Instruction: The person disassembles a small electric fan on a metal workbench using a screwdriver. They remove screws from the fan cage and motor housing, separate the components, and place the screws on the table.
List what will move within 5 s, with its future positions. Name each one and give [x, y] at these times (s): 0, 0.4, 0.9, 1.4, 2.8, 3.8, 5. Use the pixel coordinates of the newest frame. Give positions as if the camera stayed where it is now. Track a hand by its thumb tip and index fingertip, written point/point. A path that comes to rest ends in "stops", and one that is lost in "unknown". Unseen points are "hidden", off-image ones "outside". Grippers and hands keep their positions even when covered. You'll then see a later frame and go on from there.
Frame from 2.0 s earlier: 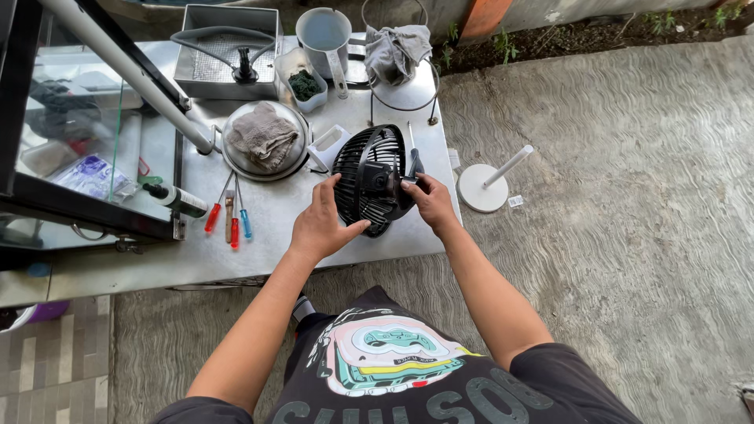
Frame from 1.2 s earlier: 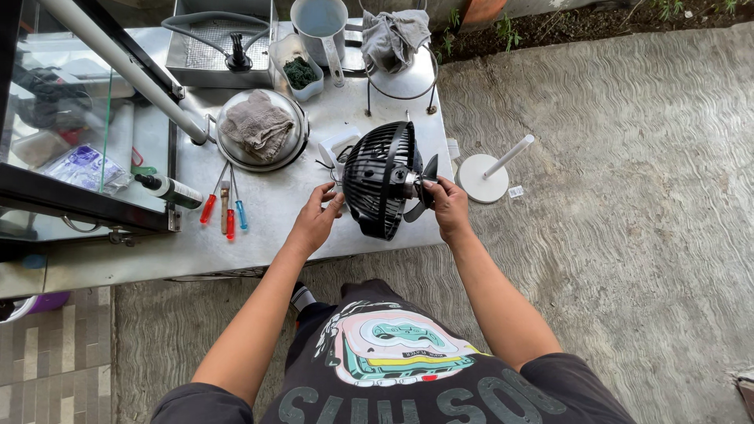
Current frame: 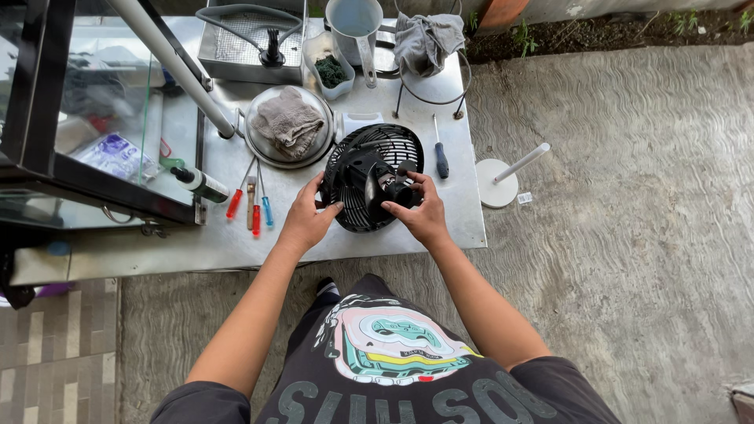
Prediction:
dark blue-handled screwdriver: [439, 152] [439, 152] [439, 152] [440, 147] [423, 166] [420, 165] [410, 158]
left hand: [339, 206]/[320, 174] [335, 195]/[322, 162] [342, 180]/[320, 151] [342, 176]/[322, 157] [354, 177]/[343, 137] [339, 176]/[344, 154] [346, 187]/[344, 168]
right hand: [385, 206]/[410, 174] [397, 211]/[405, 179] [451, 171]/[454, 168] [441, 161]/[446, 153] [424, 169]/[425, 159] [423, 168]/[417, 165] [416, 151]/[420, 167]

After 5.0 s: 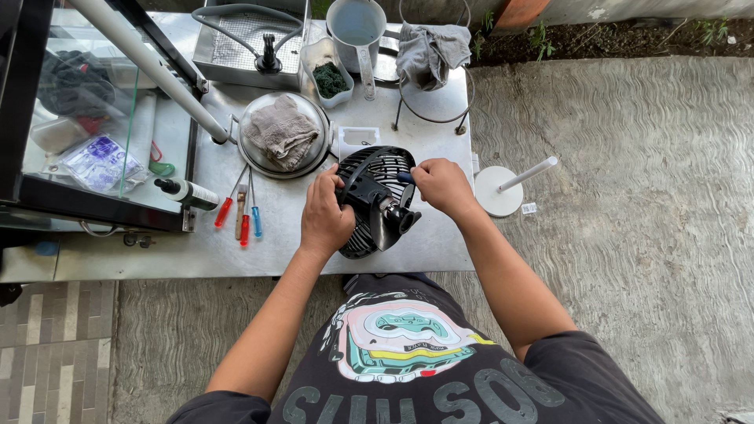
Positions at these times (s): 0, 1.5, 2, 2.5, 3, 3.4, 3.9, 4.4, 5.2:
left hand: [340, 205]/[339, 187] [365, 202]/[341, 170] [358, 204]/[336, 170] stops
right hand: [414, 172]/[418, 187] [404, 195]/[407, 182] [402, 188]/[407, 174] [403, 193]/[403, 180] [403, 189]/[405, 177] [404, 175]/[408, 177] [400, 179]/[404, 177] [397, 181]/[402, 180] [406, 180]/[408, 175]

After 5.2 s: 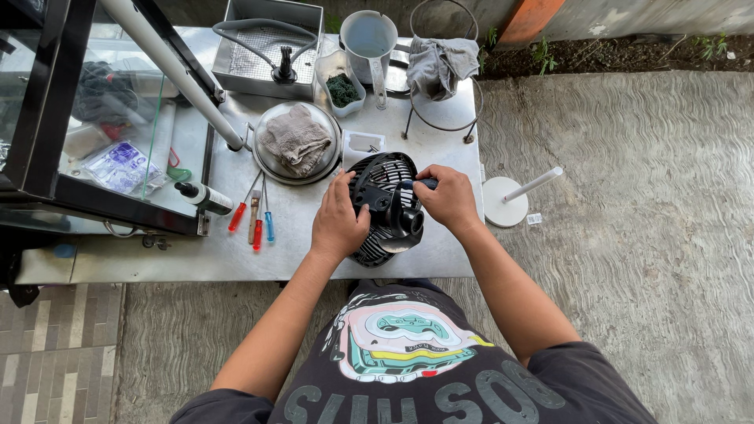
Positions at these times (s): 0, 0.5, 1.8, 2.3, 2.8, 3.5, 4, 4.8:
black fan head with cage and blades: [384, 208] [384, 208] [380, 205] [365, 205] stops
dark blue-handled screwdriver: [412, 185] [413, 184] [437, 171] [464, 176] [456, 163] [421, 164] stops
small metal screw: hidden hidden [381, 160] [403, 166] [435, 170] [417, 197] [306, 270] [95, 243]
left hand: [365, 208]/[350, 173] [363, 208]/[349, 173] [355, 190]/[346, 160] [401, 171]/[400, 167] [434, 172]/[434, 168] [414, 198]/[410, 205] [304, 279]/[301, 280] outside
right hand: [417, 183]/[419, 178] [417, 183]/[420, 179] [449, 170]/[448, 167] [485, 176]/[480, 170] [463, 174]/[465, 162] [425, 192]/[421, 180] [315, 266]/[315, 262] [103, 249]/[101, 239]

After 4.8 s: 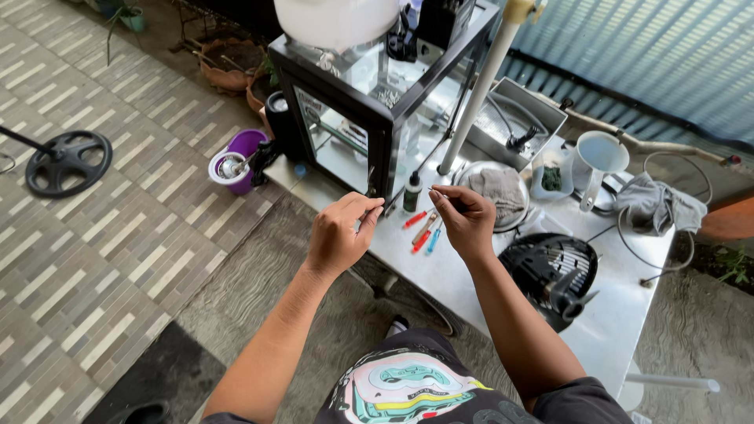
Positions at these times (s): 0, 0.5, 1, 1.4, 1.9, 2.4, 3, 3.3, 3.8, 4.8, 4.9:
black fan head with cage and blades: [548, 278] [548, 278] [548, 278] [548, 278] [548, 278] [560, 280] [566, 286] [569, 288] [540, 271] [558, 268] [557, 268]
dark blue-handled screwdriver: [611, 279] [611, 279] [611, 279] [611, 279] [611, 279] [611, 279] [615, 282] [617, 285] [616, 284] [637, 305] [635, 299]
small metal screw: [431, 188] [390, 91] hidden hidden hidden hidden hidden hidden hidden hidden hidden
left hand: [377, 206]/[380, 203] [378, 116]/[360, 76] [391, 119]/[383, 72] [435, 157]/[444, 138] [533, 251]/[532, 246] [595, 252]/[598, 240] [611, 253]/[618, 234] [623, 255]/[620, 230] [574, 249]/[550, 233] [572, 266]/[560, 228] [572, 265]/[562, 226]
right hand: [434, 195]/[434, 188] [395, 97]/[397, 91] [403, 87]/[404, 77] [483, 159]/[490, 154] [592, 292]/[595, 286] [667, 339]/[668, 333] [625, 302]/[625, 285] [619, 292]/[618, 288] [639, 292]/[634, 283] [678, 320]/[667, 301] [672, 314]/[666, 297]

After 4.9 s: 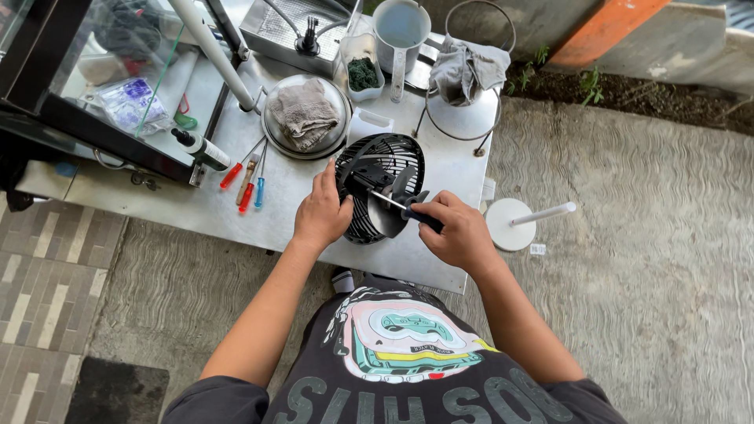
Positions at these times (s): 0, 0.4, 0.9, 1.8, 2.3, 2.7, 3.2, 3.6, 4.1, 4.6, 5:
dark blue-handled screwdriver: [411, 212] [381, 203] [363, 197] [364, 192] [363, 193] [363, 193] [365, 186] [361, 190] [363, 189] [359, 190] [354, 197]
right hand: [424, 225]/[416, 209] [391, 213]/[386, 198] [375, 209]/[373, 197] [375, 207]/[371, 195] [377, 206]/[373, 194] [378, 205]/[371, 192] [377, 193]/[383, 190] [375, 197]/[375, 189] [376, 197]/[375, 188] [366, 197]/[372, 185] [367, 211]/[370, 210]

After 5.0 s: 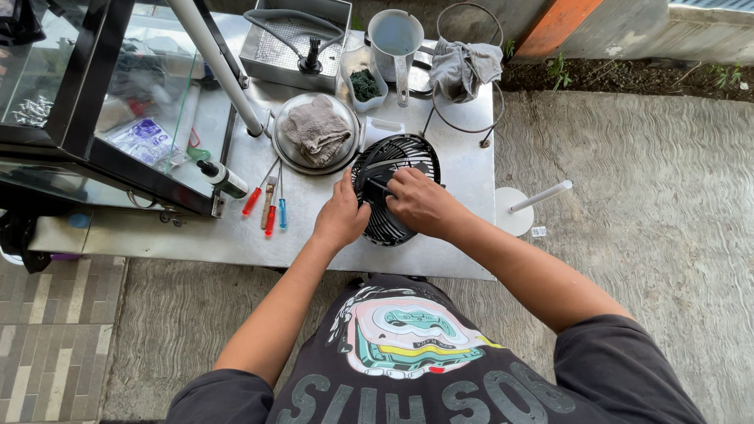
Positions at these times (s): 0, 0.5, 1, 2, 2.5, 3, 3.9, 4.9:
left hand: [366, 206]/[344, 167] [366, 207]/[345, 167] [366, 207]/[346, 167] [366, 208]/[343, 170] [371, 210]/[344, 162] [359, 194]/[350, 164] stops
right hand: [397, 206]/[400, 204] [398, 196]/[399, 196] [399, 183]/[405, 185] [399, 195]/[393, 174] [399, 195]/[388, 180] [395, 193]/[396, 176] [400, 188]/[403, 168] [396, 190]/[400, 173]

